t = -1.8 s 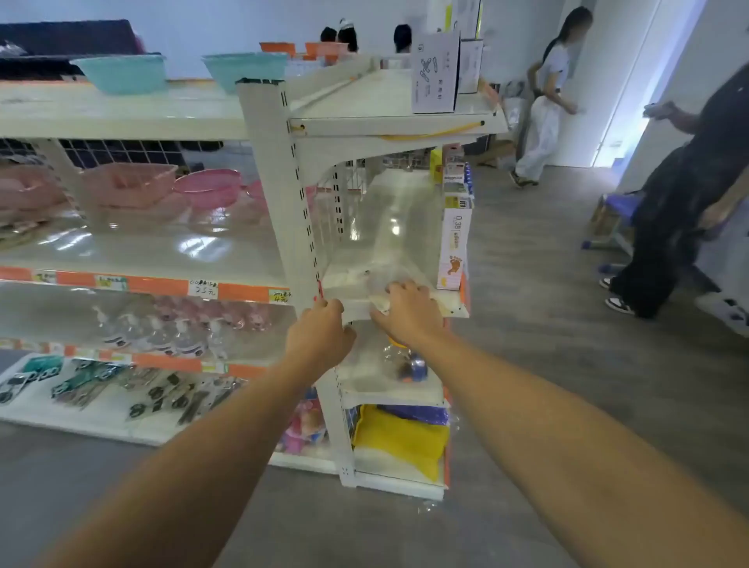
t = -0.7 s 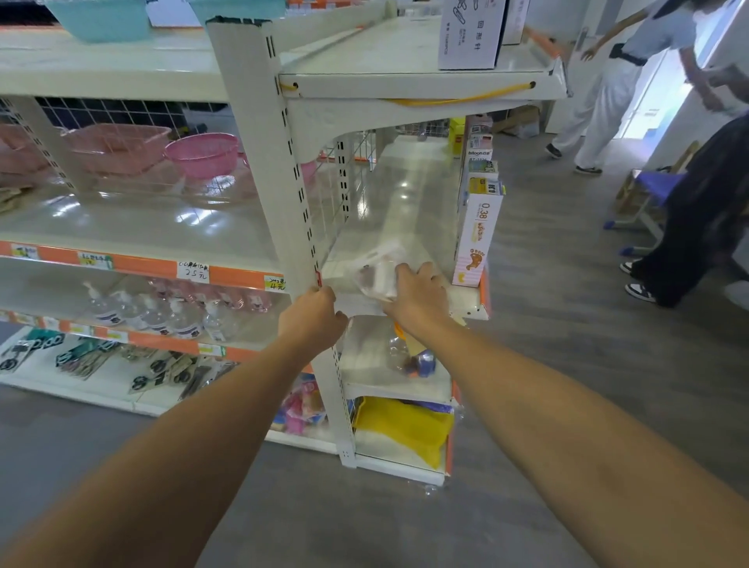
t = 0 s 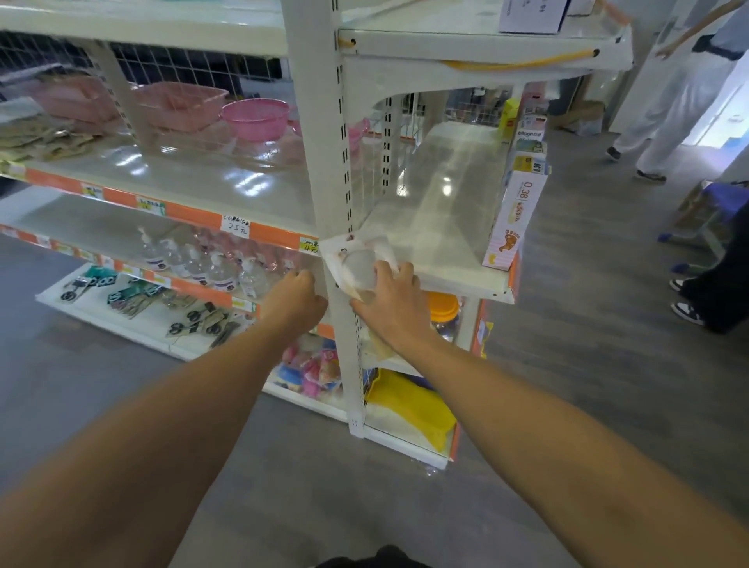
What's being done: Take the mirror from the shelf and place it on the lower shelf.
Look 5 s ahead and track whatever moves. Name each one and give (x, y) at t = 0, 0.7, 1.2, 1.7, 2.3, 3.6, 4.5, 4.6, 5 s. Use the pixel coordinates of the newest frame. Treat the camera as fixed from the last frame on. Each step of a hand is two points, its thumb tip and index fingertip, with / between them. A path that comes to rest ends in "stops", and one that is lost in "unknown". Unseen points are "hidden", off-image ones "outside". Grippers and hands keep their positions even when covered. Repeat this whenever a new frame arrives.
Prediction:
round mirror in yellow-white packet: (369, 282) (127, 326) outside outside outside outside outside outside outside
left hand: (319, 295)/(310, 281) (100, 361)/(84, 346) outside outside outside outside outside outside outside
right hand: (351, 301)/(379, 270) (140, 341)/(152, 304) outside outside outside outside outside outside outside

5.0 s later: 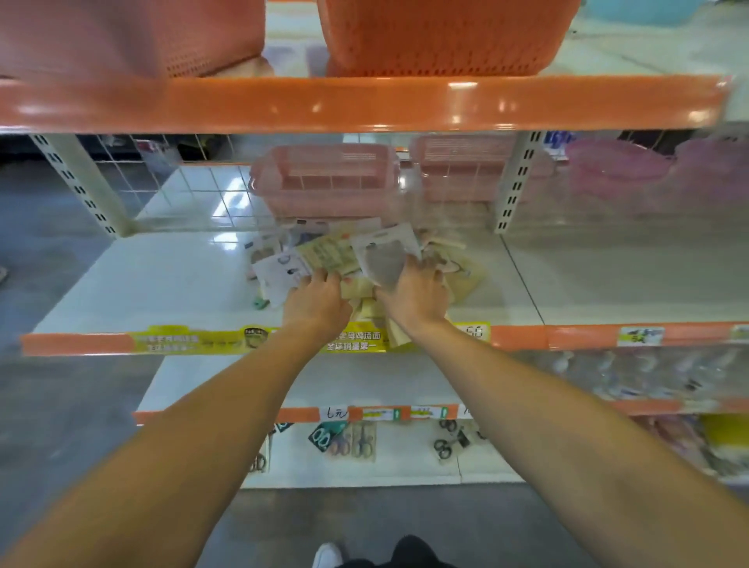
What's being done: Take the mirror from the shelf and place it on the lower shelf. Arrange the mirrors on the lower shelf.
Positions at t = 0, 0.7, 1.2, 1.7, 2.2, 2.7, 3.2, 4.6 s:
round mirror in yellow-white packet: (391, 269) (370, 270) (433, 252) (540, 262) (525, 268) (504, 270) stops
yellow-white mirror packet with printed back: (307, 263) (307, 263) (307, 263) (307, 263) (307, 263) (307, 263) (307, 263) (351, 261)
left hand: (341, 298)/(333, 281) (344, 289)/(338, 272) (386, 274)/(381, 258) (456, 275)/(453, 260) (451, 276)/(448, 261) (398, 281)/(391, 264) (325, 294)/(314, 275) (284, 288)/(282, 268)
right hand: (378, 289)/(406, 262) (364, 287)/(395, 262) (424, 265)/(444, 244) (526, 270)/(544, 255) (503, 278)/(519, 272) (423, 266)/(436, 245) (352, 283)/(365, 261) (306, 275)/(358, 267)

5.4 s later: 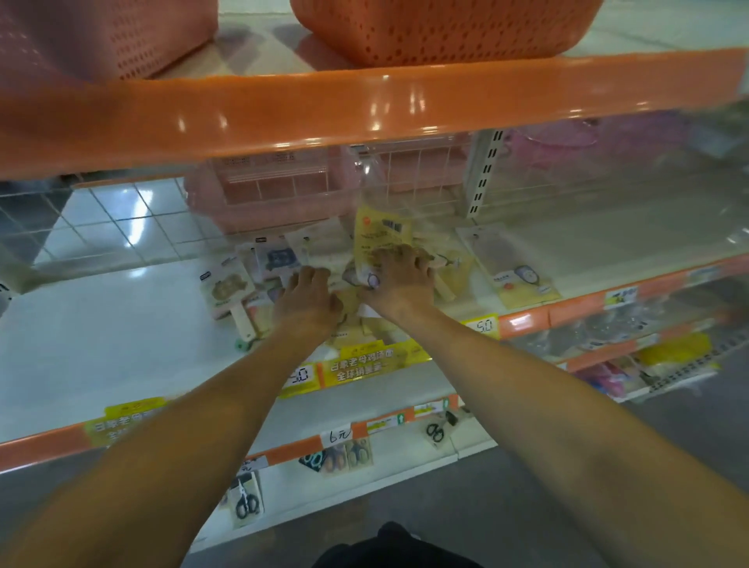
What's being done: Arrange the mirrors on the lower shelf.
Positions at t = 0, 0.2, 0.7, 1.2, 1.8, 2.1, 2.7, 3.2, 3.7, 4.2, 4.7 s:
yellow-white mirror packet with printed back: (382, 252) (439, 241) (515, 239) (526, 249) (523, 262) stops
round mirror in yellow-white packet: (323, 249) (323, 249) (323, 249) (323, 249) (323, 249) (323, 249) (332, 268) (332, 274) (326, 278) (324, 280) (379, 258)
left hand: (333, 294)/(325, 270) (381, 289)/(371, 269) (434, 278)/(431, 255) (426, 275)/(415, 249) (341, 293)/(331, 270) (297, 308)/(285, 284) (281, 306)/(270, 283) (285, 306)/(273, 283) (285, 310)/(274, 286) (285, 310)/(273, 288) (347, 291)/(336, 270)
right hand: (356, 291)/(379, 255) (408, 284)/(433, 250) (491, 269)/(506, 251) (494, 273)/(514, 258) (381, 272)/(392, 244) (330, 290)/(340, 259) (316, 303)/(342, 280) (315, 311)/(332, 272) (318, 308)/(336, 286) (328, 307)/(336, 290) (386, 282)/(396, 266)

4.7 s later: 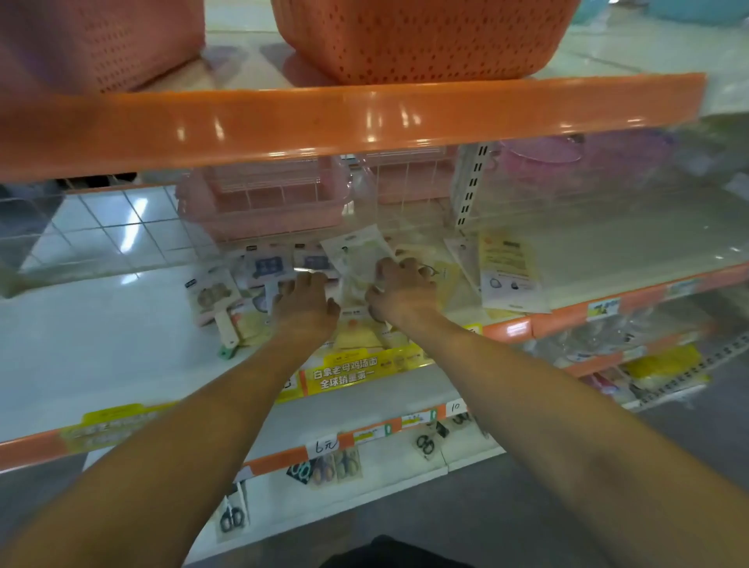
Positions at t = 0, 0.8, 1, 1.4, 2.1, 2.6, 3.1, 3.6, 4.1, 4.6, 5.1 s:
round mirror in yellow-white packet: (365, 267) (504, 263) (510, 267) stops
cream cartoon hand mirror: (217, 301) (217, 301) (217, 301) (217, 301) (217, 301) (207, 303) (195, 321) (153, 331) (41, 353) (32, 362) (32, 362)
left hand: (332, 299)/(322, 278) (437, 288)/(431, 269) (431, 285)/(421, 269) (386, 289)/(377, 272) (249, 322)/(236, 302) (224, 337)/(226, 319) (192, 343)/(186, 334) (148, 354)/(120, 345) (29, 383)/(5, 376) (170, 311)/(153, 289) (281, 304)/(267, 286)
right hand: (371, 291)/(382, 275) (495, 269)/(505, 259) (479, 277)/(500, 268) (421, 275)/(438, 250) (289, 304)/(299, 273) (267, 307)/(277, 280) (239, 314)/(247, 285) (179, 324)/(191, 298) (132, 348)/(140, 320) (208, 319)/(219, 289) (313, 299)/(325, 275)

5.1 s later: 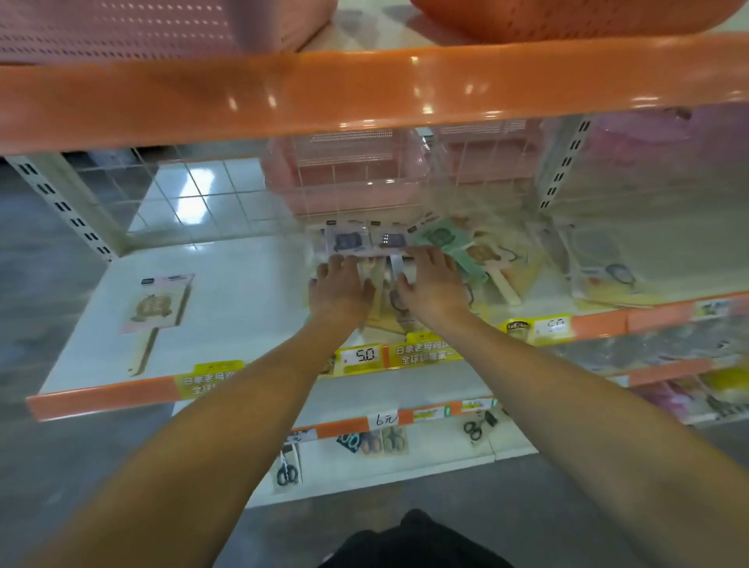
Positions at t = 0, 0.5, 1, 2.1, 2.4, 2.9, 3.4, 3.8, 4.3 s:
blue square hand mirror: (348, 241) (348, 241) (347, 261) (176, 295) (186, 303) stops
blue square hand mirror: (392, 242) (392, 242) (392, 242) (392, 242) (392, 242) (392, 242) (392, 242) (386, 253) (389, 265)
left hand: (367, 278)/(352, 260) (372, 275)/(359, 247) (379, 270)/(343, 260) (206, 312)/(186, 298) (269, 282)/(248, 259) (397, 274)/(384, 258) (415, 273)/(398, 251) (409, 272)/(388, 255) (413, 287)/(381, 264)
right hand: (399, 275)/(410, 252) (398, 271)/(408, 248) (391, 272)/(399, 248) (300, 298)/(305, 272) (319, 289)/(326, 264) (420, 279)/(429, 252) (445, 268)/(453, 247) (433, 266)/(442, 245) (425, 275)/(431, 252)

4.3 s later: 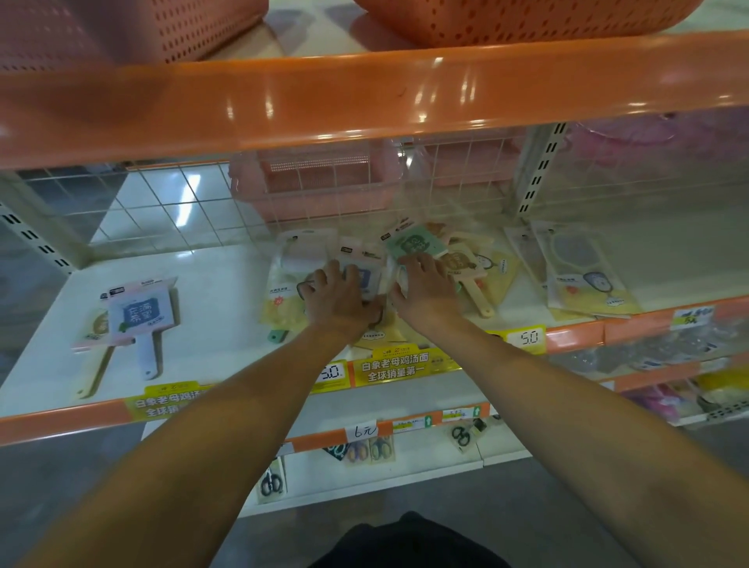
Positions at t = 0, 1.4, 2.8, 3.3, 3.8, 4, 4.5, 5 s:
blue square hand mirror: (359, 275) (143, 295) stops
green square hand mirror: (413, 244) (413, 244) (413, 244) (413, 244) (400, 254) (386, 259) (385, 273) (366, 284)
left hand: (382, 299)/(350, 274) (160, 308)/(135, 296) (417, 281)/(401, 259) (403, 275)/(389, 256) (444, 276)/(426, 258) (429, 288)/(390, 258) (409, 299)/(374, 268) (387, 308)/(349, 286)
right hand: (394, 287)/(401, 262) (256, 300)/(261, 274) (443, 287)/(452, 260) (427, 275)/(436, 251) (460, 276)/(469, 254) (442, 278)/(449, 253) (426, 290)/(429, 274) (390, 293)/(392, 274)

